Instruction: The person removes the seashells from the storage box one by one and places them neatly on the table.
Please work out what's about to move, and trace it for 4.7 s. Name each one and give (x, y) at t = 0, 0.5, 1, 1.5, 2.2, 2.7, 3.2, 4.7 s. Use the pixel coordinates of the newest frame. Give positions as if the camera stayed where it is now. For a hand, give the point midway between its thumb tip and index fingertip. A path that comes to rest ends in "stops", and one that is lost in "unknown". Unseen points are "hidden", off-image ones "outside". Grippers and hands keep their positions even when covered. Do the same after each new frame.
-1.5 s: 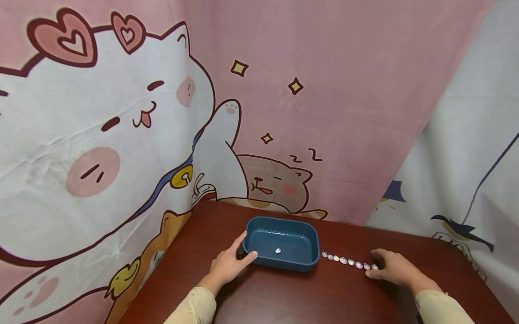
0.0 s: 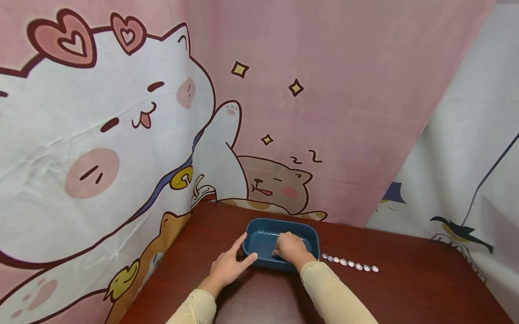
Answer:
small white seashell: hidden hidden hidden (286, 237) (381, 260) (383, 270) stops
right hand: (280, 256) (283, 254) (282, 252) (291, 240) (385, 254) (388, 265) (385, 266) (385, 268)

